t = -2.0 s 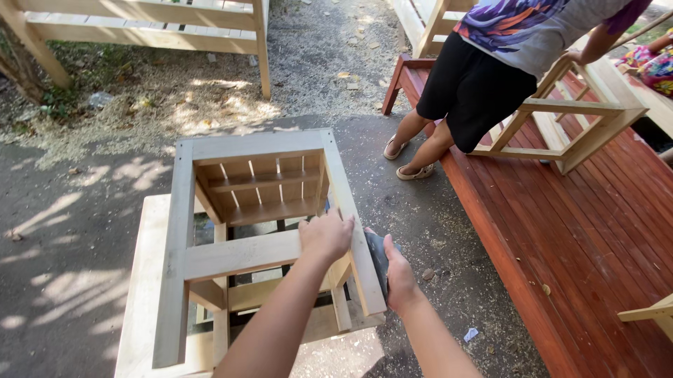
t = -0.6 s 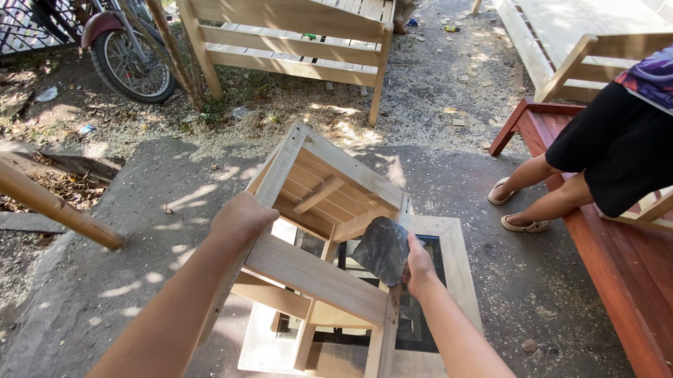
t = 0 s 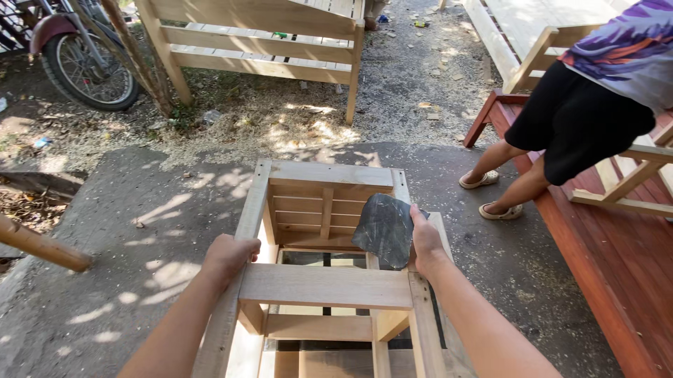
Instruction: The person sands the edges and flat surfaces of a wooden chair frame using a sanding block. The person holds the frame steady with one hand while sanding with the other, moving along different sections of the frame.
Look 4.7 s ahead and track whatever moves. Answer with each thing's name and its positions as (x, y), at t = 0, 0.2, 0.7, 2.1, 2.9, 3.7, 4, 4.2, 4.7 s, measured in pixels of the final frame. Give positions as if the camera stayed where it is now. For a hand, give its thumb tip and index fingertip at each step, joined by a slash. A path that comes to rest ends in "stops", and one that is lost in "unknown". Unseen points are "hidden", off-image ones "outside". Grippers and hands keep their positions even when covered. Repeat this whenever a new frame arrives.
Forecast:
light wooden chair frame: (326, 281) (356, 287) (371, 287) (373, 256) (376, 244) stops
black sandpaper sheet with tan backing: (384, 230) (412, 233) (432, 233) (446, 180) (448, 196) (443, 163) (452, 203) (444, 196) (446, 203)
left hand: (256, 247)/(252, 258) (287, 254)/(283, 263) (307, 245)/(291, 248) (347, 181)/(327, 155) (359, 187)/(334, 157) stops
right hand: (415, 205)/(398, 211) (443, 210)/(426, 219) (464, 213)/(442, 221) (420, 192)/(430, 170) (431, 218)/(444, 192) (428, 173)/(435, 156) (441, 218)/(439, 195) (433, 210)/(435, 190) (434, 218)/(439, 197)

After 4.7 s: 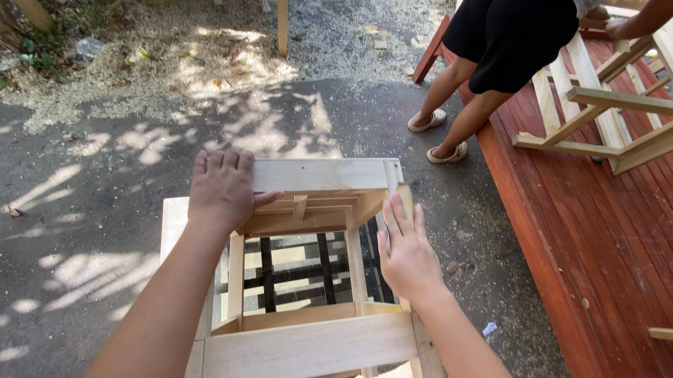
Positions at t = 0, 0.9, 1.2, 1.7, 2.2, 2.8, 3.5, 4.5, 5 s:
light wooden chair frame: (305, 281) (302, 276) (297, 275) (297, 274) (308, 272) stops
black sandpaper sheet with tan backing: (397, 213) (406, 220) (404, 209) (406, 203) (401, 209) (399, 208) (394, 185) (423, 184) (412, 169)
left hand: (283, 195)/(243, 149) (317, 195)/(312, 166) (374, 200)/(381, 194) (361, 213)/(364, 201) (288, 187)/(260, 149) (298, 192)/(263, 150) (299, 193)/(265, 142) (294, 193)/(265, 149) (382, 163)/(377, 156)
right hand: (382, 235)/(389, 204) (396, 226)/(397, 197) (397, 215)/(401, 187) (387, 217)/(397, 182) (378, 244)/(392, 203) (378, 242)/(391, 202) (373, 209)/(388, 171) (443, 168)/(420, 149) (479, 169)/(438, 150)

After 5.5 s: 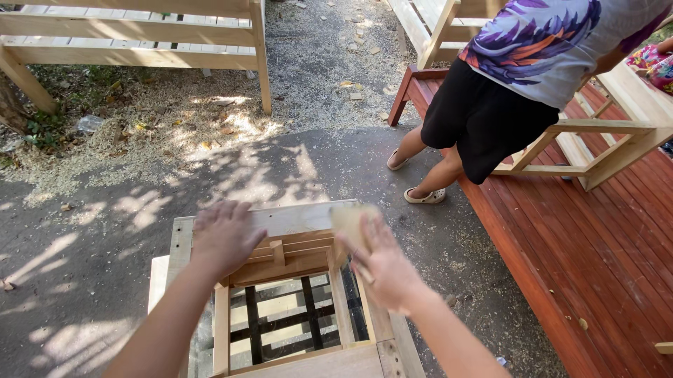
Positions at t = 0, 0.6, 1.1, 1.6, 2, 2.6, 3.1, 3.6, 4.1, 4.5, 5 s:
black sandpaper sheet with tan backing: (355, 233) (323, 232) (336, 219) (339, 231) (339, 239) (368, 241) (357, 222) (353, 205) (354, 225) (353, 223) (359, 238)
left hand: (267, 230)/(249, 204) (252, 246)/(234, 206) (251, 245)/(236, 205) (252, 243)/(235, 202) (252, 241)/(234, 202) (253, 238)/(233, 203) (254, 238)/(233, 204) (259, 248)/(228, 208) (258, 250)/(221, 216) stops
right hand: (354, 256)/(340, 223) (335, 265)/(329, 218) (332, 245)/(343, 212) (334, 261)/(346, 226) (334, 273)/(345, 236) (382, 250)/(373, 226) (343, 225)/(361, 197) (343, 209)/(357, 188) (347, 231)/(359, 204) (344, 225)/(355, 199) (342, 230)/(354, 201)

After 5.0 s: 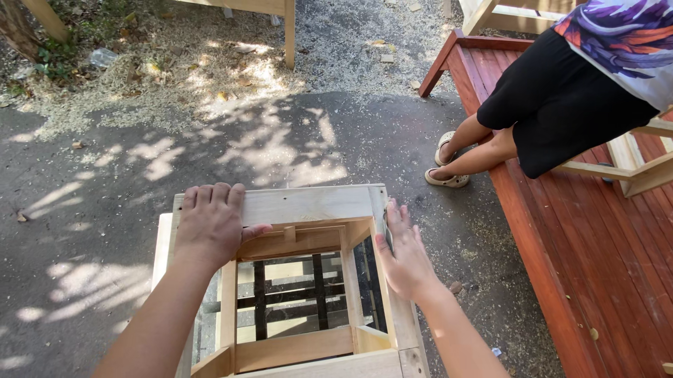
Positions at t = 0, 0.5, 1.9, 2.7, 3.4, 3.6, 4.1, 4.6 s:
black sandpaper sheet with tan backing: (389, 233) (384, 208) (389, 212) (388, 202) (391, 230) (378, 182) (374, 188) (380, 191)
left hand: (271, 230)/(235, 186) (271, 230)/(235, 188) (273, 229)/(236, 185) (271, 229)/(238, 186) (271, 226)/(236, 184) (272, 229)/(236, 185) (276, 230)/(238, 190) (262, 207)/(240, 190)
right hand: (371, 222)/(388, 189) (375, 218)/(393, 188) (379, 238)/(374, 208) (367, 229)/(368, 196) (365, 266)/(376, 224) (356, 198)/(370, 167) (360, 209)/(369, 174) (360, 209)/(372, 174)

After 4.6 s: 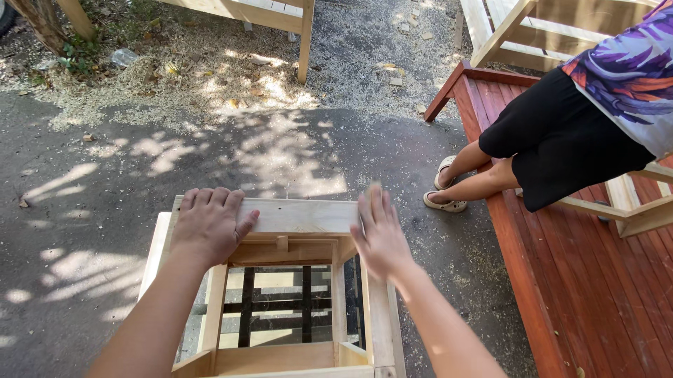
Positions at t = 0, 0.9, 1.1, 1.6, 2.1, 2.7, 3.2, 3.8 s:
black sandpaper sheet with tan backing: (371, 208) (377, 240) (367, 203) (374, 211) (392, 223) (344, 205) (338, 256) (348, 192)
left hand: (257, 213)/(238, 195) (257, 210)/(239, 190) (254, 213)/(235, 194) (339, 194)/(323, 152) (354, 186)/(356, 186) (256, 231)/(235, 193) (264, 231)/(240, 187) (261, 235)/(237, 191)
right hand: (350, 224)/(365, 191) (352, 277)/(364, 235) (347, 214)/(364, 185) (414, 174)/(381, 180) (400, 228)/(369, 209) (348, 222)/(364, 184) (348, 271)/(353, 227) (347, 218)/(359, 182)

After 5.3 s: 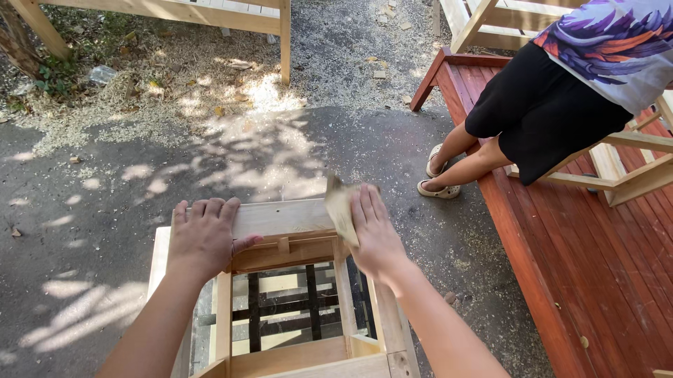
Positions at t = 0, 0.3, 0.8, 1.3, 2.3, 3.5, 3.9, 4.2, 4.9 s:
black sandpaper sheet with tan backing: (346, 209) (346, 196) (340, 192) (346, 191) (345, 194) (339, 186) (337, 204) (347, 239) (339, 194)
right hand: (351, 231)/(359, 192) (347, 216)/(359, 182) (344, 214)/(353, 179) (351, 215)/(357, 181) (349, 210)/(357, 179) (340, 211)/(349, 174) (341, 222)/(350, 186) (352, 261)/(354, 215) (343, 216)/(351, 182)

